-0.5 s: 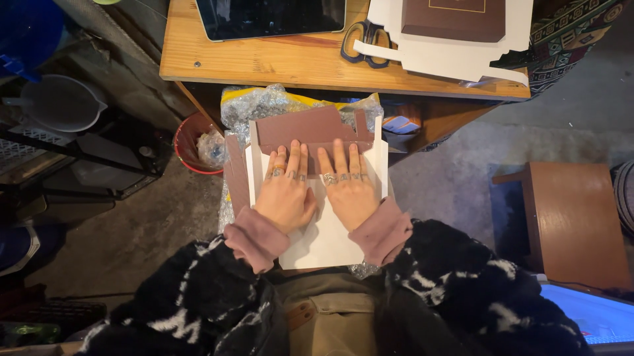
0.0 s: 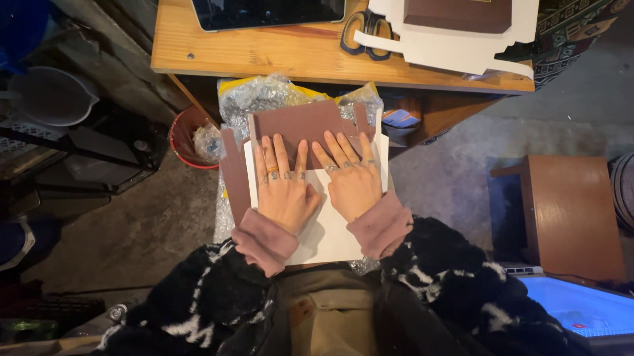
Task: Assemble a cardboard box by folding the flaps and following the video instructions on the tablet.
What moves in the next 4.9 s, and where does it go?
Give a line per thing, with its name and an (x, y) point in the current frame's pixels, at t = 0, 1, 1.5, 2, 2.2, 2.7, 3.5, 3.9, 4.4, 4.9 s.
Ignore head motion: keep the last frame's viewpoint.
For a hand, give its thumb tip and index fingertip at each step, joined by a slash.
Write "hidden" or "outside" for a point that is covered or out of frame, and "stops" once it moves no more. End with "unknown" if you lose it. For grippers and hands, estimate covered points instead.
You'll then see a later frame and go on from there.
left hand: (309, 188)/(302, 139) (311, 190)/(305, 142) (312, 191)/(300, 143) (311, 191)/(309, 149) (310, 188)/(306, 153) (279, 166)/(254, 143) (295, 131)/(296, 112) (295, 124)/(294, 125) (311, 164)/(302, 128) (305, 162)/(303, 125)
right hand: (334, 177)/(315, 144) (345, 178)/(332, 132) (346, 176)/(329, 133) (345, 180)/(328, 141) (340, 178)/(325, 147) (336, 140)/(334, 135) (329, 122)/(330, 111) (327, 122)/(333, 115) (326, 155)/(313, 127) (336, 152)/(340, 122)

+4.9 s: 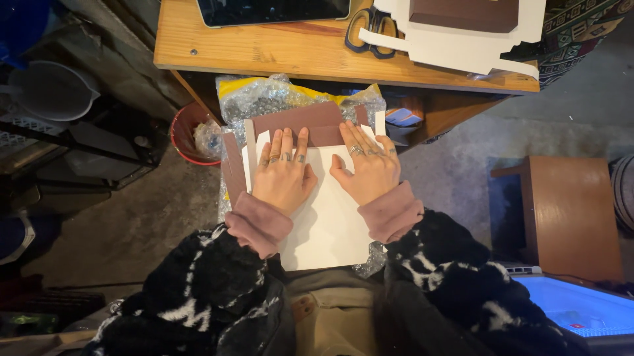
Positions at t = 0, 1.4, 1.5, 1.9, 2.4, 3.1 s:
white and brown cardboard box blank: (322, 199) (321, 203) (321, 204) (320, 203) (322, 201) (329, 140)
left hand: (307, 165)/(305, 129) (303, 142)/(295, 119) (304, 141)/(295, 113) (293, 144)/(272, 107) (310, 157)/(310, 119) (250, 140)/(247, 132)
right hand: (339, 156)/(343, 126) (326, 138)/(334, 123) (316, 140)/(333, 124) (340, 138)/(371, 101) (381, 129)/(422, 92) (450, 165)/(425, 151)

